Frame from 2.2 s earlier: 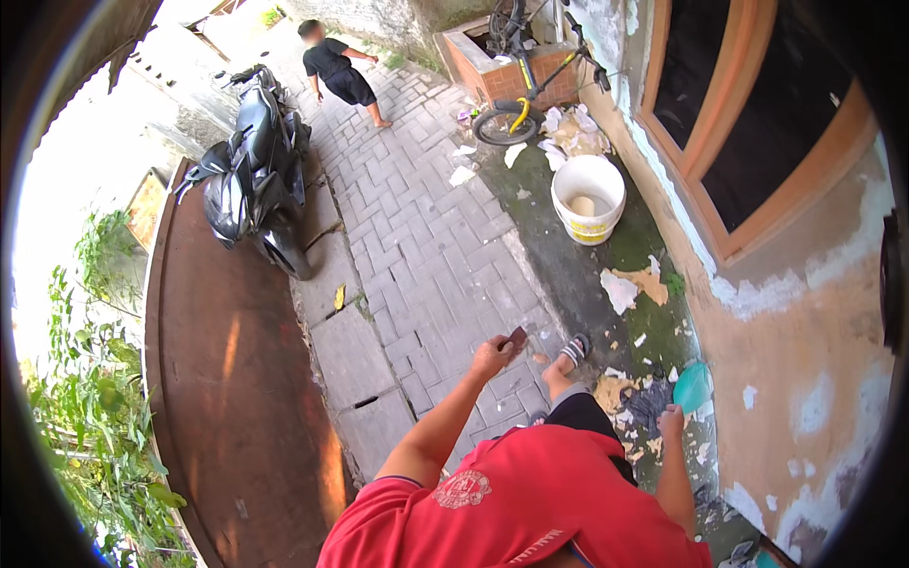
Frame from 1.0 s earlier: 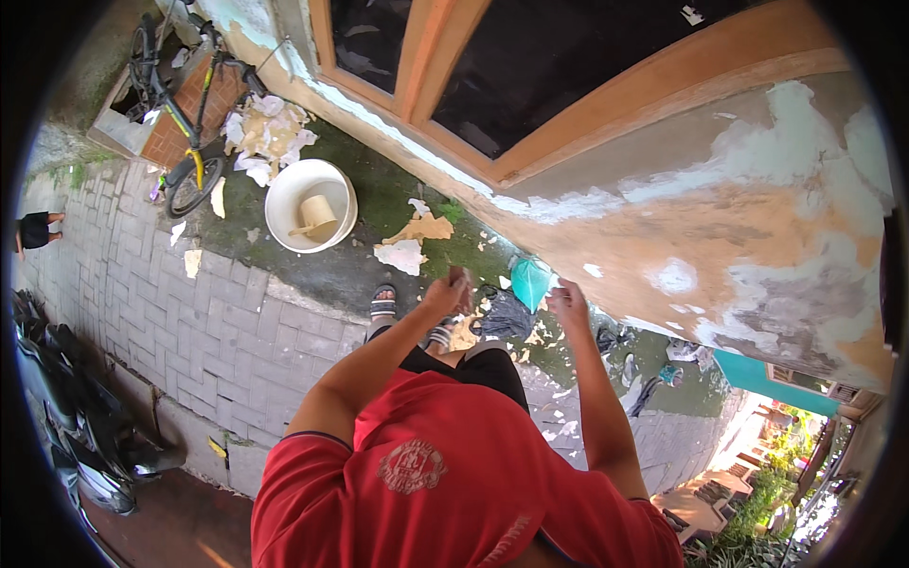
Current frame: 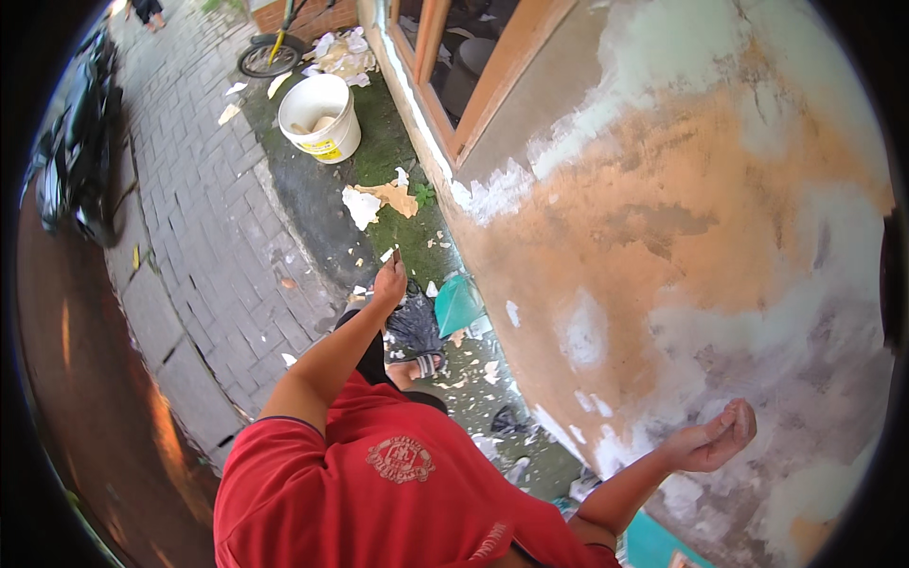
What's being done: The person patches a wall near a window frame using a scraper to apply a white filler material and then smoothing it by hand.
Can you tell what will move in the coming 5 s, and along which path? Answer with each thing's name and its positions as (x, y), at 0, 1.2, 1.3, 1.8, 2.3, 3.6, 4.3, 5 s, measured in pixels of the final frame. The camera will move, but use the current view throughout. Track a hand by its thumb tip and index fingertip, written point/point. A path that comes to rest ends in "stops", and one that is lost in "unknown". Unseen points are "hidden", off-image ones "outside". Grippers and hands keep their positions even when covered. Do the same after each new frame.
reddish-brown piece of sandpaper: (396, 258) hidden hidden (457, 193) (462, 195) (456, 207) (478, 238) (497, 247)
left hand: (398, 262)/(401, 266) (496, 198)/(488, 194) (492, 199)/(485, 197) (459, 192)/(460, 192) (463, 194)/(465, 194) (457, 205)/(463, 211) (465, 213)/(467, 218) (485, 240)/(492, 244)
right hand: (734, 417)/(735, 405) (729, 206)/(767, 174) (735, 204)/(774, 176) unknown

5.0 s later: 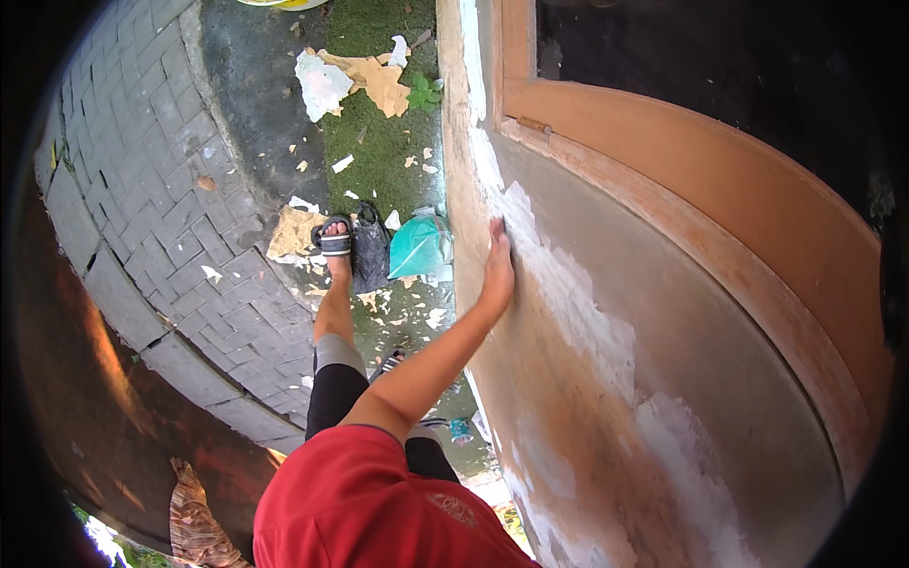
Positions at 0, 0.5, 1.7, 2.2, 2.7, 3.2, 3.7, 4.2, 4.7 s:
reddish-brown piece of sandpaper: (498, 226) (496, 229) (461, 62) (469, 50) (466, 34) (472, 42) (453, 70) (461, 122) (500, 176)
left hand: (486, 214)/(493, 211) (493, 227)/(500, 224) (466, 72)/(470, 75) (478, 58)/(480, 60) (470, 40)/(474, 42) (473, 44)/(476, 45) (458, 62)/(465, 68) (464, 120)/(468, 118) (503, 181)/(502, 166)

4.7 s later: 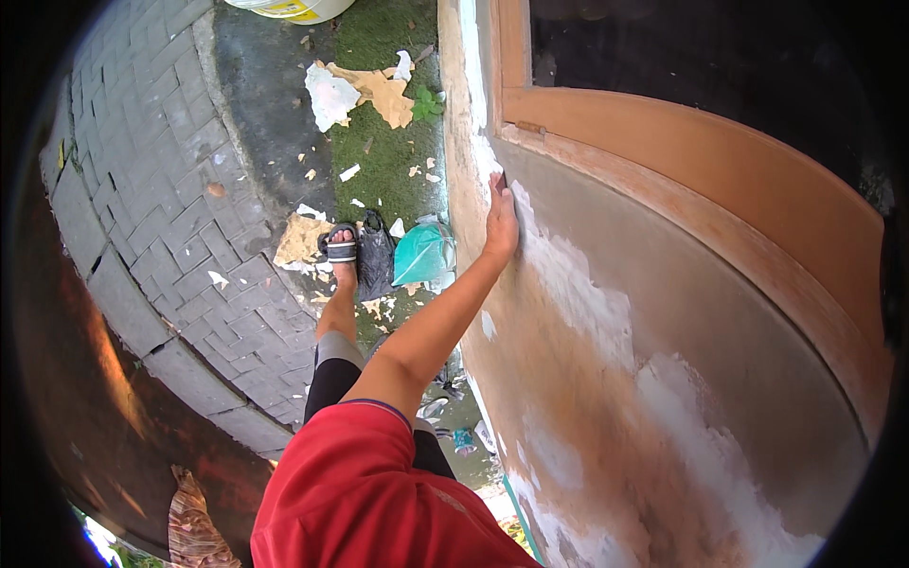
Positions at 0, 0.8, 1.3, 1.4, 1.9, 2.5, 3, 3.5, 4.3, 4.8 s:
reddish-brown piece of sandpaper: (500, 180) (501, 168) (460, 179) (454, 195) (250, 259) (192, 373) (193, 264) (208, 278) (377, 235) (295, 177)
left hand: (502, 185)/(502, 171) (508, 182)/(506, 165) (469, 181)/(455, 175) (456, 201)/(444, 188) (259, 278)/(258, 271) (191, 375)/(191, 372) (169, 254)/(185, 241) (155, 232)/(180, 214) unknown

